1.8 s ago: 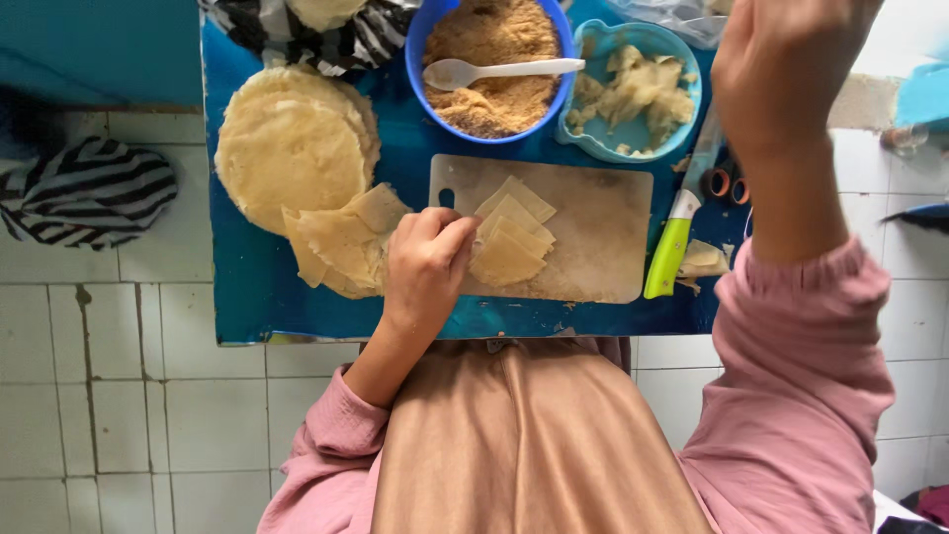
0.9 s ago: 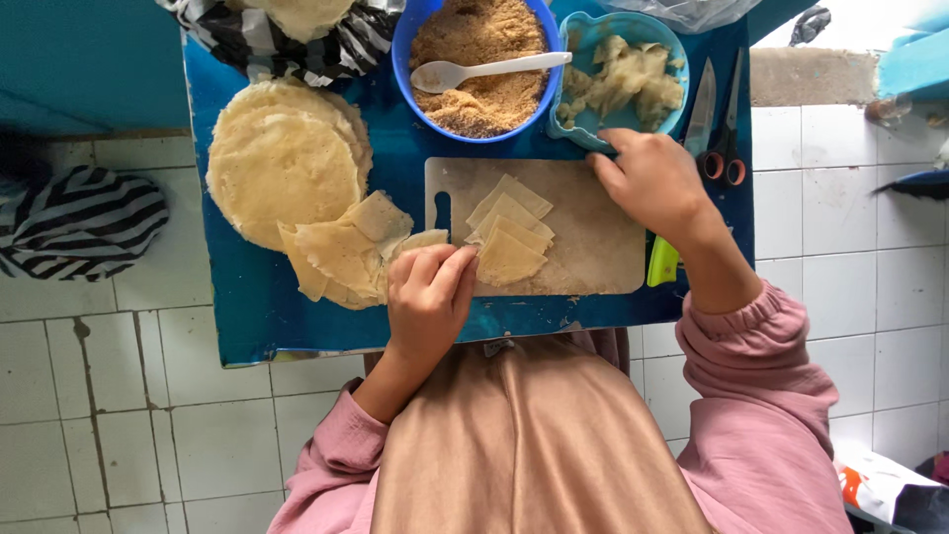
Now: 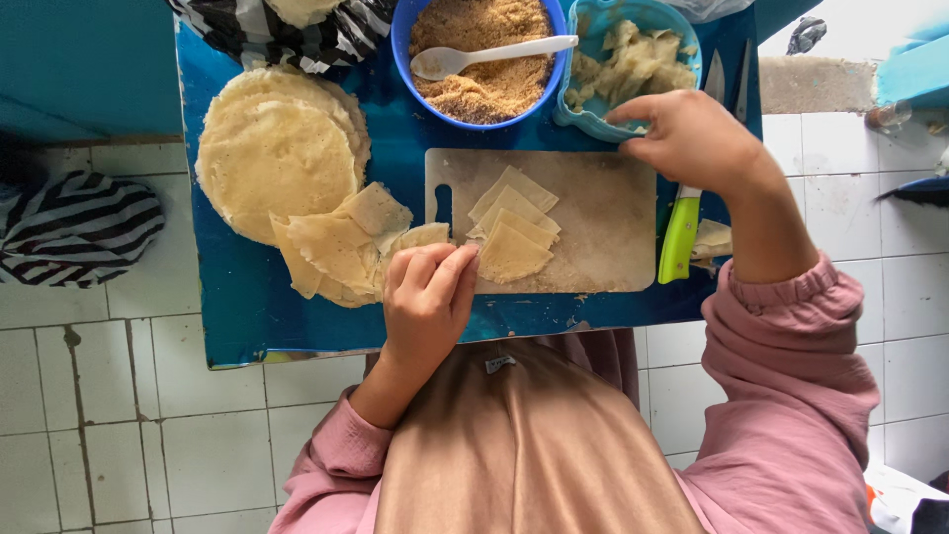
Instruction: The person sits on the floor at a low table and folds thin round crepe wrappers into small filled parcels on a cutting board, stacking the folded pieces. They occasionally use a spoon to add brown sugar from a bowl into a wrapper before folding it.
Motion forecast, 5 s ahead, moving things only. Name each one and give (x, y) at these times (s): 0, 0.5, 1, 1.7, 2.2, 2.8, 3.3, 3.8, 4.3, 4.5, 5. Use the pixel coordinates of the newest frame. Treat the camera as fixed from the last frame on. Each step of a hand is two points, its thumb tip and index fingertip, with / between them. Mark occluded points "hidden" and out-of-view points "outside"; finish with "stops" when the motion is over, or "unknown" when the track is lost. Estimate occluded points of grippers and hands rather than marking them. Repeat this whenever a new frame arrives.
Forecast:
light blue bowl of wrapper scraps: (630, 68) (628, 56) (616, 54) stops
left hand: (474, 257)/(471, 246) (480, 254)/(478, 238) (484, 266)/(496, 242) (482, 257)/(489, 224) (482, 255)/(494, 228) (487, 258)/(496, 231) (493, 265)/(500, 237) (489, 263)/(499, 234) (487, 259)/(497, 232) (488, 258)/(498, 231) (487, 251)/(497, 228)
right hand: (631, 148)/(616, 118) (638, 123)/(641, 99) (573, 234)/(512, 225) (555, 226)/(504, 211) (568, 183)/(530, 156) (584, 164)/(552, 151) (588, 179)/(538, 141) (595, 188)/(530, 154) (582, 204)/(512, 162) (594, 201)/(525, 154) (626, 159)/(590, 116)

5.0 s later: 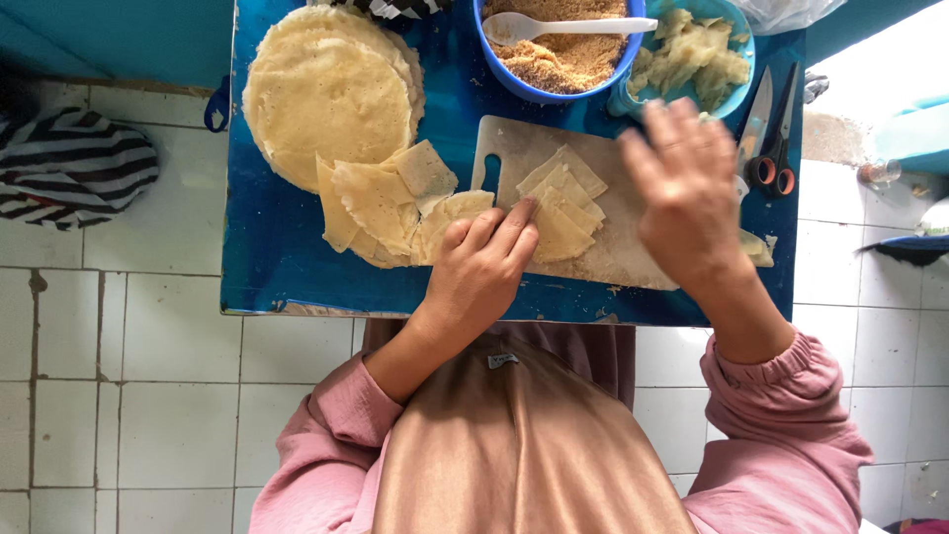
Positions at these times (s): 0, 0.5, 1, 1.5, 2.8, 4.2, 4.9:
white plastic spoon: (566, 27) (566, 27) (566, 27) (566, 27) (530, 16) (650, 277) (647, 95)
small cut crepe wrapper: (560, 233) (560, 233) (550, 232) (597, 232) (629, 251) (627, 246) (635, 245)
left hand: (513, 246)/(527, 224) (511, 248)/(523, 215) (513, 200)/(498, 202) (503, 208)/(488, 212) (587, 254)/(603, 230) (564, 252)/(573, 221) (582, 248)/(586, 238)
right hand: (657, 175)/(630, 127) (636, 212)/(617, 181) (564, 257)/(559, 243) (604, 263)/(598, 255) (523, 1)/(509, 16) (665, 302)/(654, 287) (679, 101)/(675, 96)

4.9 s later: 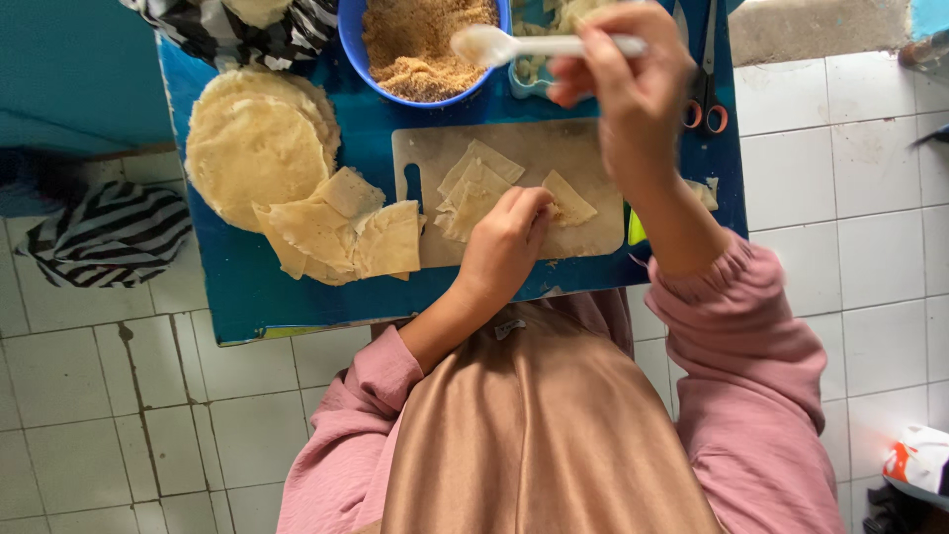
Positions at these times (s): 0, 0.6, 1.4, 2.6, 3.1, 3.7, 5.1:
white plastic spoon: (546, 46) (437, 49) stops
small cut crepe wrapper: (565, 203) (567, 212) (553, 206) (548, 199) (547, 194) (551, 189) hidden
left hand: (548, 211)/(548, 200) (551, 223)/(550, 215) (536, 230)/(545, 215) (538, 210)/(527, 206) (541, 194)/(540, 177) (526, 214)/(533, 193) (475, 163)/(467, 157)
right hand: (600, 38)/(596, 33) (592, 217)/(605, 215) (575, 232)/(564, 216) (560, 205)/(568, 201) (556, 210)/(557, 200) (559, 203)/(556, 189) outside

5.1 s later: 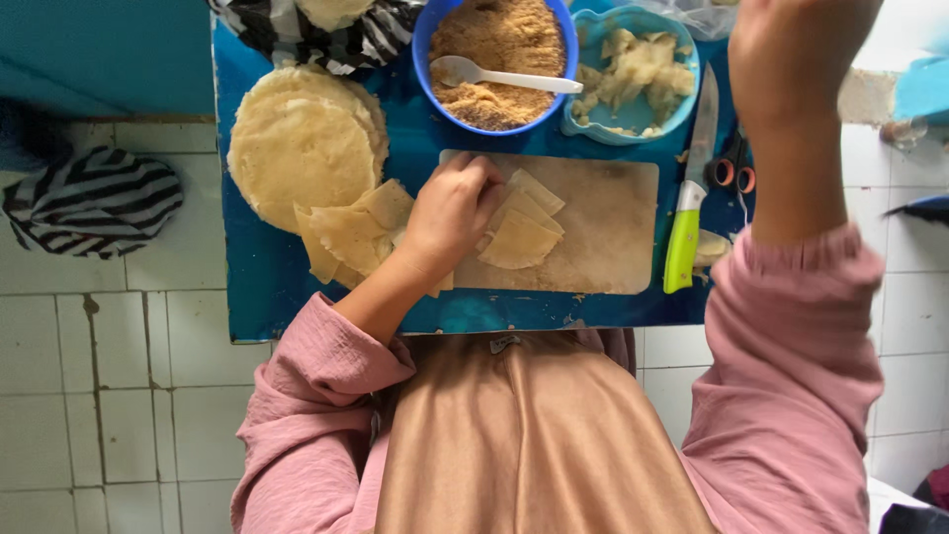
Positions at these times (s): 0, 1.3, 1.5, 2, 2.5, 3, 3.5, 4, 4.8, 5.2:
white plastic spoon: (504, 77) (494, 62) (484, 43) (496, 38) (646, 154) (616, 271) (615, 156) (504, 66) stops
small cut crepe wrapper: (519, 240) (519, 240) (519, 240) (599, 229) (605, 238) (606, 241) (614, 239) (608, 235) stops
left hand: (502, 189)/(495, 182) (561, 225)/(564, 218) (571, 231)/(576, 223) (572, 232)/(581, 217) (561, 233)/(569, 210) (555, 238)/(564, 206) (579, 234)/(585, 215) (583, 240)/(582, 236) (575, 246)/(587, 218) (560, 263)/(568, 244)
right hand: (755, 9)/(753, 13) (548, 57)/(559, 47) (501, 26)/(497, 21) outside/(506, 21) (713, 137)/(679, 141) (625, 305)/(622, 290) (633, 169)/(640, 164) (621, 209)/(635, 204) (597, 242)/(603, 227) (596, 250)/(596, 242)

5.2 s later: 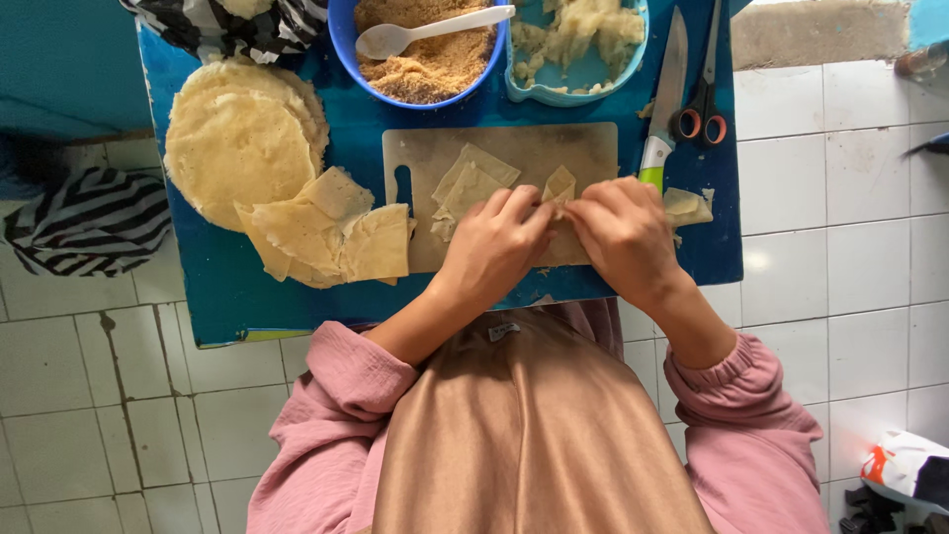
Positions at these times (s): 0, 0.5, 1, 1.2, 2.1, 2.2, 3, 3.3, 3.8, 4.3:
small cut crepe wrapper: (559, 194) (558, 186) (554, 177) (552, 187) (559, 171) (560, 160) hidden hidden hidden hidden
small cut crepe wrapper: (470, 190) (470, 190) (470, 190) (470, 190) (470, 190) (470, 190) (470, 190) (479, 187) (562, 204) (575, 205)
left hand: (539, 234)/(544, 213) (539, 210)/(539, 200) (546, 189)/(534, 180) (545, 182)/(541, 168) (535, 189)/(551, 158) (531, 188)/(550, 146) (464, 176)/(451, 171) (464, 182)/(460, 182) (456, 193)/(462, 189) (538, 197)/(542, 187)
right hand: (575, 217)/(574, 208) (570, 212)/(571, 201) (568, 199)/(566, 192) (562, 204)/(564, 192) (577, 186)/(567, 163) (582, 186)/(571, 153) outside (527, 188)/(536, 176) (590, 194)/(594, 177) outside

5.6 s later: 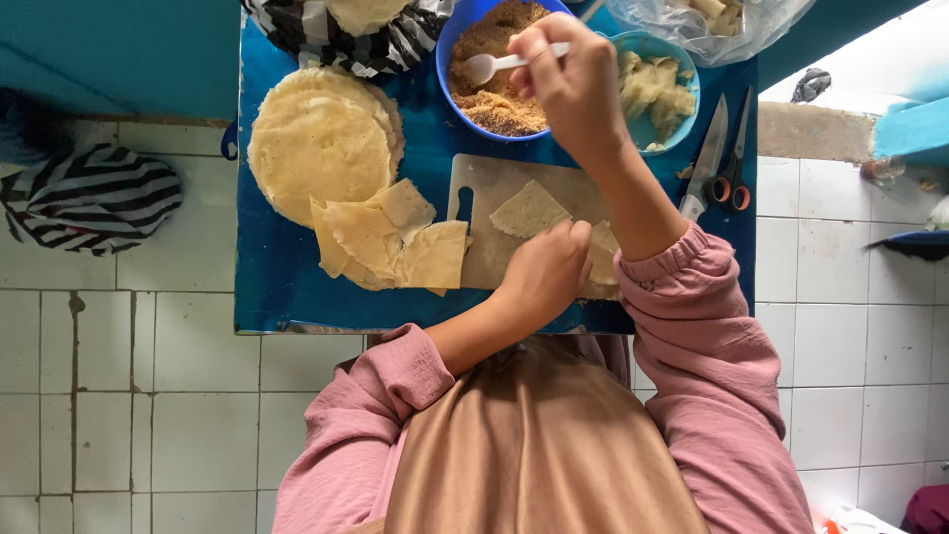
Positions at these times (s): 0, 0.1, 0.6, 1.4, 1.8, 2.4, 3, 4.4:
white plastic spoon: (516, 61) (530, 53) (648, 175) (613, 294) (557, 96) (509, 86) stops
small cut crepe wrapper: (602, 255) (602, 255) (593, 263) (584, 266) (593, 265) (590, 271) (587, 263) (574, 254)
left hand: (586, 257)/(576, 246) (587, 254)/(576, 245) (566, 258)/(567, 245) (562, 264)/(565, 244) (573, 267)/(576, 252) (578, 276)/(577, 269) (564, 280)/(575, 273) (540, 283)/(551, 268)
right hand: (529, 32)/(515, 52) (552, 20)/(535, 44) (712, 163)/(681, 175) (622, 330)/(623, 316) (603, 106)/(587, 104) (611, 283)/(622, 282) (597, 294)/(596, 278) (575, 273)/(587, 271)

